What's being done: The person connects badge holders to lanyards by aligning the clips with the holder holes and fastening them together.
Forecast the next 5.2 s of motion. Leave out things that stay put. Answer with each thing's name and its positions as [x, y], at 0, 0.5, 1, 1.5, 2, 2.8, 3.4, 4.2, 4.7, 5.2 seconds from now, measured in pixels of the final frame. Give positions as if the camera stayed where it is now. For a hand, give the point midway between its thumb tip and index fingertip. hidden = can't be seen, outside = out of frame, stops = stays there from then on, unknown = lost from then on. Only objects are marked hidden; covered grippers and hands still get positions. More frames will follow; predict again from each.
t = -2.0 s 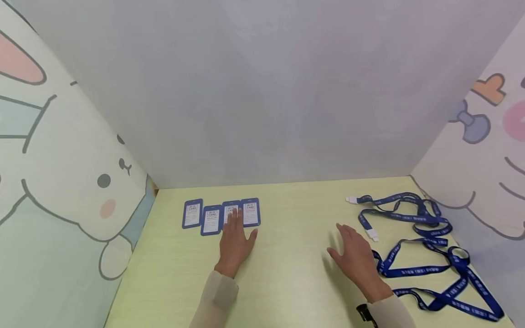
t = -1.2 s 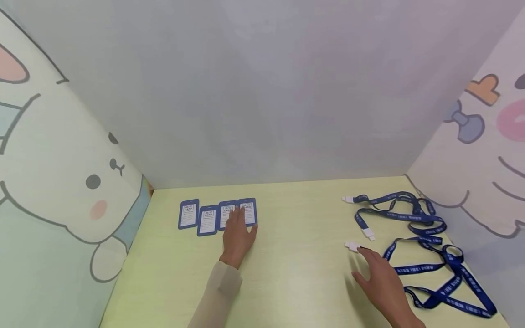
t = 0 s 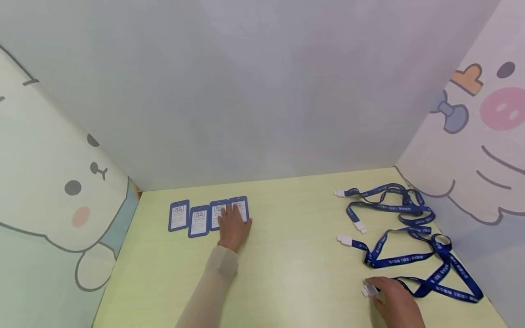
blue badge holder: [240, 209] [240, 209] [242, 211] [244, 211] [246, 213] [251, 214] [254, 213] [263, 217] [263, 220] [262, 227]
blue lanyard with white clip: [431, 284] [433, 283] [433, 283] [434, 283] [434, 287] [431, 288] [429, 287] [416, 283] [406, 274] [395, 271]
left hand: [241, 213] [241, 215] [243, 218] [243, 218] [245, 224] [249, 221] [252, 220] [262, 228] [262, 231] [260, 235]
right hand: [373, 301] [371, 303] [371, 304] [370, 304] [368, 303] [365, 302] [362, 301] [348, 287] [335, 277] [322, 261]

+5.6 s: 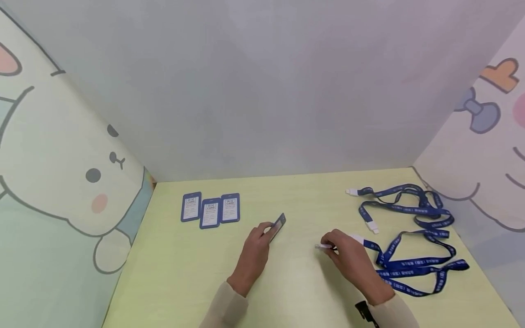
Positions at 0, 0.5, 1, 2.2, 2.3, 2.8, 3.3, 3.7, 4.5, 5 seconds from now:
blue badge holder: [276, 228] [282, 238] [285, 245] [282, 251] [283, 251] [281, 251] [281, 250] [282, 252] [282, 254] [283, 257]
left hand: [274, 237] [279, 244] [284, 251] [276, 250] stops
right hand: [325, 253] [321, 245] [319, 241] [318, 244] [317, 244] [313, 247] [311, 246] [311, 245] [311, 246] [310, 250]

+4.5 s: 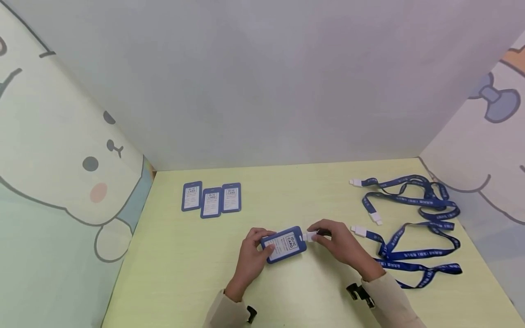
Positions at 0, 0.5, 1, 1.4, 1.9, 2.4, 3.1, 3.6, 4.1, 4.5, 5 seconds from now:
blue lanyard with white clip: [399, 267] [399, 267] [399, 267] [397, 267] [396, 267] [395, 266] [391, 265] [385, 265] stops
right hand: [313, 238] [312, 241] [313, 242] [312, 242] [311, 241] [311, 239] [308, 242] [305, 242] [305, 243] [304, 245] [298, 246]

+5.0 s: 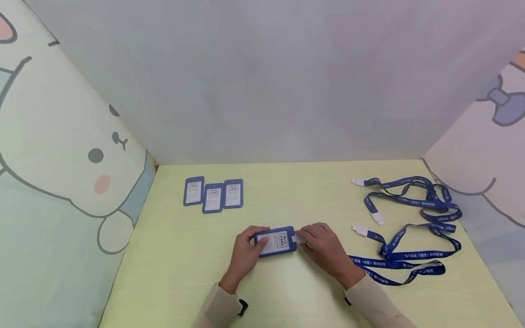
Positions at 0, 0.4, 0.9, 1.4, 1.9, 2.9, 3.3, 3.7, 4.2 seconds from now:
blue badge holder: [276, 241] [272, 241] [273, 239] [271, 239] [264, 243] [261, 245] stops
blue lanyard with white clip: [382, 265] [380, 266] [378, 265] [376, 264] [371, 264] [368, 264] stops
left hand: [269, 237] [270, 242] [270, 243] [267, 243] [259, 248] [254, 249] [255, 250] [254, 232] [240, 210]
right hand: [299, 244] [295, 244] [294, 243] [291, 242] [283, 246] [281, 250] [281, 251] [284, 243] [299, 230]

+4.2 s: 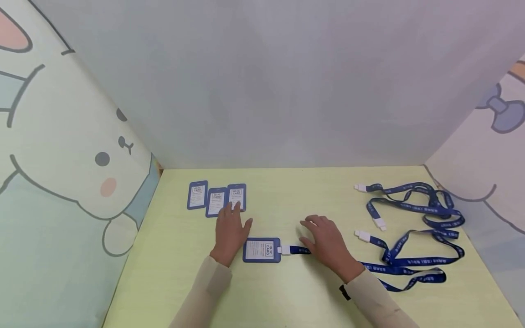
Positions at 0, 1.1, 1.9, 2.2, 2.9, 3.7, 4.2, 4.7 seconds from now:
blue badge holder: [237, 197] [237, 197] [244, 198] [246, 199] [250, 203] [260, 205] [269, 209] [277, 217]
blue lanyard with white clip: [420, 261] [420, 261] [421, 261] [422, 261] [421, 261] [420, 261] [410, 257] [396, 251]
left hand: [244, 214] [235, 203] [240, 205] [241, 204] [246, 207] [254, 209] [263, 215] [273, 223]
right hand: [302, 235] [348, 231] [363, 241] [363, 241] [366, 242] [361, 238] [346, 232] [329, 228]

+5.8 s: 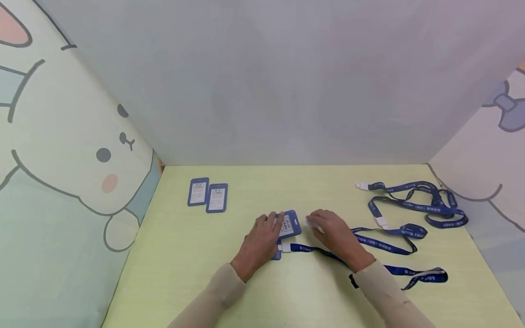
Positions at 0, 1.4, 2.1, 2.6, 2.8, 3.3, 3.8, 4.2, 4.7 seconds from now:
blue badge holder: [284, 225] [282, 229] [283, 231] [284, 231] [284, 231] [280, 225] [273, 222] [270, 221] [267, 223]
blue lanyard with white clip: [374, 243] [368, 242] [367, 242] [365, 241] [365, 241] [364, 240] [360, 240] [356, 240] [354, 240]
left hand: [281, 230] [279, 235] [281, 237] [282, 237] [283, 237] [277, 228] [271, 224] [267, 224] [265, 228]
right hand: [311, 228] [304, 230] [304, 232] [303, 232] [303, 232] [298, 227] [290, 224] [286, 224] [284, 226]

